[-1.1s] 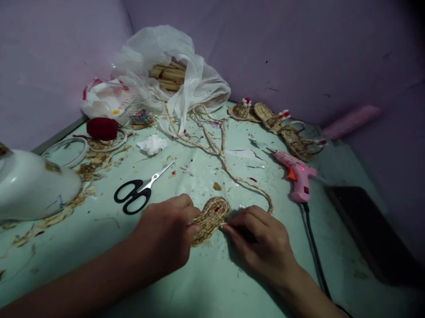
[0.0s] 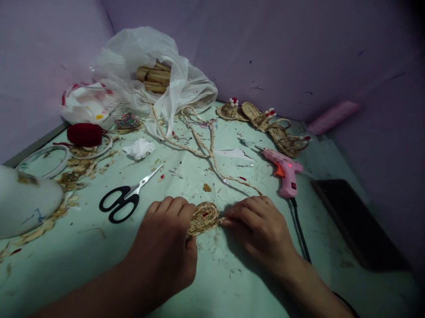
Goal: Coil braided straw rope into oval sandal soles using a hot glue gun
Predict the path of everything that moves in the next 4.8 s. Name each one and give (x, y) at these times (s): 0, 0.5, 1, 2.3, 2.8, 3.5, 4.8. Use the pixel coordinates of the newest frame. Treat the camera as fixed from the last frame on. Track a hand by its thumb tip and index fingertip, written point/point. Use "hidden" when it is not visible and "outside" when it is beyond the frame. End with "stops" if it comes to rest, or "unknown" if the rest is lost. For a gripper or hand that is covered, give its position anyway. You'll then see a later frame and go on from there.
right hand: (227, 217)/(225, 219) (232, 207)/(224, 208) (229, 206)/(220, 210) (216, 234)/(211, 235) (210, 244)/(194, 238) (204, 235)/(198, 236) (266, 209)/(266, 214)

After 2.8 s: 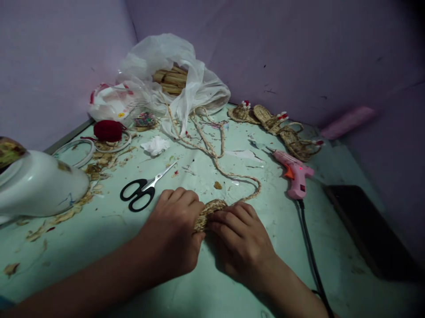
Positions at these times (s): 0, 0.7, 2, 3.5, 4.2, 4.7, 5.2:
coiled braided straw rope sole: (209, 214) (209, 216) (211, 216) (204, 228) (199, 221) (210, 218) (221, 219)
left hand: (197, 229)/(203, 220) (198, 228)/(204, 215) (195, 226)/(201, 214) (177, 216)/(185, 204) (180, 211)/(182, 213) (203, 228)/(201, 222) (212, 230)/(209, 209)
right hand: (221, 236)/(206, 230) (216, 228)/(211, 229) (277, 207)/(277, 212) (256, 223)/(249, 223) (215, 229)/(213, 231) (221, 222)/(221, 198) (267, 209)/(262, 195)

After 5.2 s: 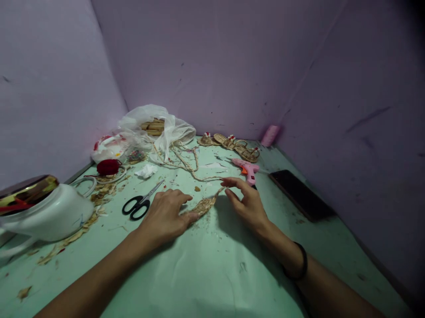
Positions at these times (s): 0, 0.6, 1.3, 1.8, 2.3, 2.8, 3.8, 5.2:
pink hot glue gun: (248, 169) (248, 169) (248, 168) (255, 174) (254, 186) (249, 194) (251, 193) (247, 195)
coiled braided straw rope sole: (202, 208) (190, 216) (198, 213) (193, 212) (195, 207) (192, 203) (195, 205) (199, 212)
left hand: (195, 215)/(193, 204) (175, 181)/(184, 190) (191, 220)/(193, 214) (187, 218)/(193, 206) (185, 211)/(192, 202) (184, 209)/(189, 197) (184, 210)/(192, 200) (189, 214)/(197, 206)
right hand: (227, 191)/(222, 182) (204, 217)/(198, 200) (250, 172)/(253, 176) (254, 174)/(249, 175) (263, 199)/(248, 202) (258, 207)/(249, 214) (259, 205)/(252, 213) (255, 207)/(248, 213)

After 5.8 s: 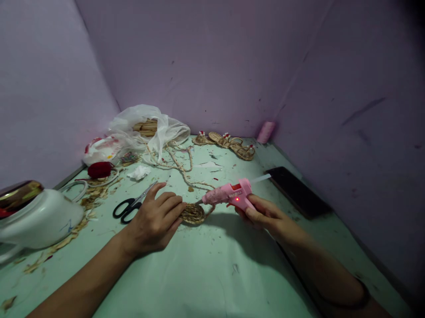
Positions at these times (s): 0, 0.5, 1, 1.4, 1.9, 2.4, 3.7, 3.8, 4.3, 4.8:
pink hot glue gun: (236, 195) (235, 196) (232, 194) (249, 172) (242, 171) stops
coiled braided straw rope sole: (190, 214) (191, 214) (192, 215) (187, 216) (186, 215) (187, 215) (194, 221) (195, 222) (191, 216) (191, 216)
left hand: (180, 216)/(187, 207) (180, 216)/(188, 208) (180, 218)/(189, 210) (177, 218)/(185, 209) (176, 219)/(186, 208) (177, 216)/(189, 208) (184, 213)/(200, 218) (188, 211)/(206, 210) (191, 223)/(194, 220) (190, 223)/(193, 222)
right hand: (244, 209)/(239, 214) (243, 210)/(236, 212) (240, 208)/(236, 215) (252, 176)/(246, 184) (238, 176)/(238, 173) (209, 218)/(212, 219) (208, 213)/(211, 218) (208, 217)/(212, 222) (213, 216)/(207, 215) (211, 213)/(209, 220)

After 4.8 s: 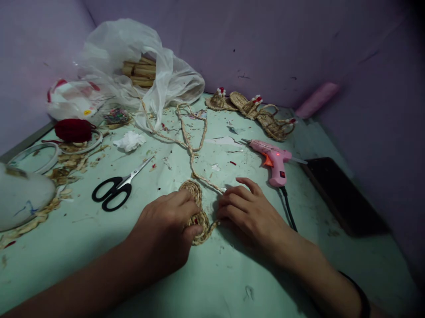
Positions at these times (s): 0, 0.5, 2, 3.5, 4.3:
left hand: (193, 221)/(197, 219) (193, 222)/(197, 224) (191, 233)/(192, 242) (184, 232)/(184, 213) (185, 214)/(179, 201)
right hand: (222, 214)/(219, 221) (230, 215)/(220, 222) (210, 223)/(205, 230) (199, 233)/(203, 238) (271, 183)/(275, 184)

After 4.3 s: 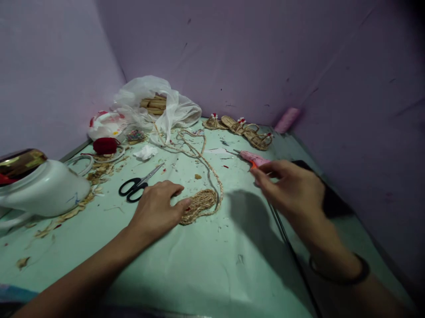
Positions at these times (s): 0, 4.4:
pink hot glue gun: (258, 162) (244, 186)
coiled braided straw rope sole: (197, 206) (177, 193)
left hand: (191, 200)/(185, 194) (180, 190)/(177, 189)
right hand: (251, 173)/(256, 176) (239, 202)/(237, 201)

